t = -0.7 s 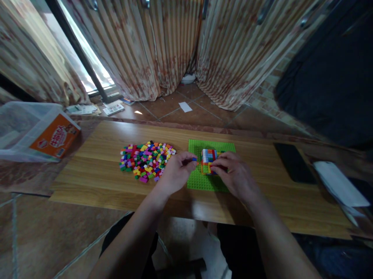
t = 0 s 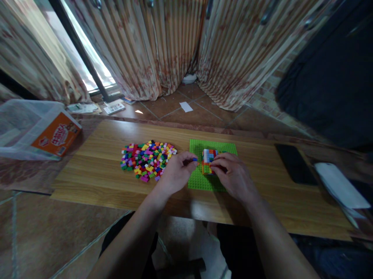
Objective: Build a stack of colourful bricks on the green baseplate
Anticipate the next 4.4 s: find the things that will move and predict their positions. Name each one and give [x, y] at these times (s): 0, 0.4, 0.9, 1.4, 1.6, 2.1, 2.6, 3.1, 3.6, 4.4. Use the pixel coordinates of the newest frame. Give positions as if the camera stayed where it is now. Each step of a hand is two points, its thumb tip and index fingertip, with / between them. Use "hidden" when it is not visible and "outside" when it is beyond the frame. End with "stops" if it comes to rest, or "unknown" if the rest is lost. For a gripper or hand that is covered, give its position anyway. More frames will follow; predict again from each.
small blue brick: [195, 160] [195, 160] [195, 160] [201, 161] [202, 160] [206, 160] [198, 161] [197, 162] [205, 163] [207, 161]
left hand: [198, 164]/[200, 164] [199, 165]/[200, 164] [200, 166]/[200, 164] [204, 165]/[204, 164] [207, 166]/[207, 163] [208, 165]/[208, 165] [198, 165]/[201, 162] [197, 166]/[199, 163] [203, 165]/[207, 163] [203, 165]/[206, 162]
right hand: [213, 165]/[208, 169] [212, 164]/[208, 168] [211, 165]/[208, 169] [220, 160]/[215, 159] [212, 163]/[207, 162] [215, 162]/[210, 163] [216, 166]/[212, 168] [214, 165]/[213, 167] [215, 165]/[213, 170] [209, 159]/[212, 164]

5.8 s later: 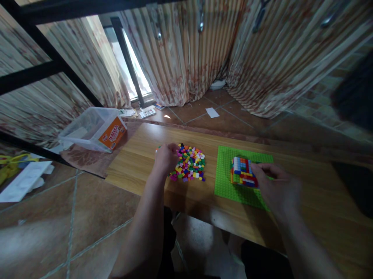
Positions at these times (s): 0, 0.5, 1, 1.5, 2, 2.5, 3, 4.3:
small lilac brick: hidden hidden hidden hidden [174, 152] [230, 166] [244, 170] [238, 173]
left hand: [174, 154]/[180, 150] [175, 158]/[183, 156] [167, 154]/[173, 152] [169, 155]/[174, 152] [172, 153]/[174, 152] [227, 170]/[231, 169] [229, 173]/[234, 169] [233, 182]/[238, 175]
right hand: [253, 165]/[252, 170] [250, 165]/[249, 170] [245, 166]/[245, 172] [241, 167]/[242, 172] [241, 166]/[241, 172] [246, 166]/[241, 168] [247, 172]/[239, 171] [244, 175]/[236, 179]

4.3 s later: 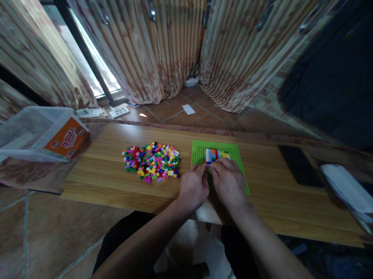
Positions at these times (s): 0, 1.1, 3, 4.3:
left hand: [204, 176]/[209, 168] [205, 175]/[208, 164] [201, 176]/[200, 159] [137, 154]/[139, 149]
right hand: [213, 167]/[207, 172] [211, 159]/[215, 156] [213, 163]/[225, 153] [167, 162]/[169, 151]

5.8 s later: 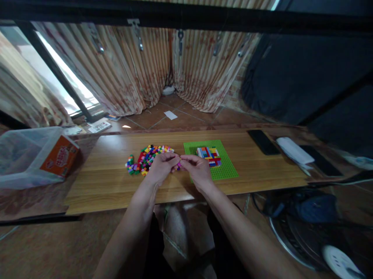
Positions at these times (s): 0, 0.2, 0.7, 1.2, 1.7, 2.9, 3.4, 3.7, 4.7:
magenta brick: [180, 163] [186, 168] [226, 159] [218, 162] [208, 162] [203, 161] stops
left hand: [184, 159]/[180, 162] [185, 157]/[182, 157] [157, 154]/[158, 153] [153, 155]/[155, 154] [172, 155]/[174, 153] [199, 165]/[202, 164] [199, 165]/[202, 166] [198, 166]/[203, 165] [202, 166]/[202, 167]
right hand: [179, 161]/[179, 158] [188, 164]/[186, 160] [228, 159]/[228, 158] [220, 161]/[219, 161] [211, 163]/[209, 163] [210, 163]/[206, 161] [209, 163]/[205, 162] stops

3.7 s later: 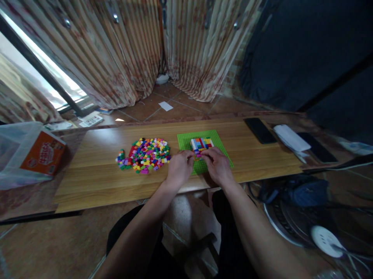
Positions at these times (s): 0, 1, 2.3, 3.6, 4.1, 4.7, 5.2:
small red brick: hidden hidden hidden [145, 146] [158, 147] hidden hidden
left hand: [192, 158]/[196, 157] [196, 158]/[196, 159] [118, 139]/[121, 137] [145, 148]/[148, 155] [131, 155]/[135, 160] [138, 155]/[140, 157] [142, 153]/[146, 155]
right hand: [202, 155]/[199, 156] [201, 156]/[197, 157] [162, 154]/[161, 153] [143, 146]/[147, 149] [158, 151]/[155, 150] [150, 152]/[148, 153] [177, 152]/[174, 154]

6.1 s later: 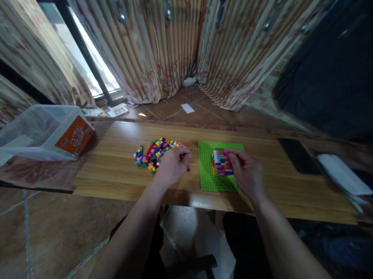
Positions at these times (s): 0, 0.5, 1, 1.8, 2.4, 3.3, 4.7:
magenta brick: [226, 153] [223, 167] [220, 168] [222, 169] [223, 170] hidden hidden
left hand: [190, 156]/[192, 160] [211, 166]/[215, 169] [216, 167]/[216, 175] [219, 164]/[213, 175] [222, 167]/[215, 173] [227, 169]/[214, 173] [142, 167]/[145, 161]
right hand: [229, 155]/[222, 154] [225, 165]/[222, 169] [222, 168]/[221, 172] [234, 157]/[232, 158] [224, 164]/[226, 154] [239, 152]/[232, 148] [165, 168]/[163, 165]

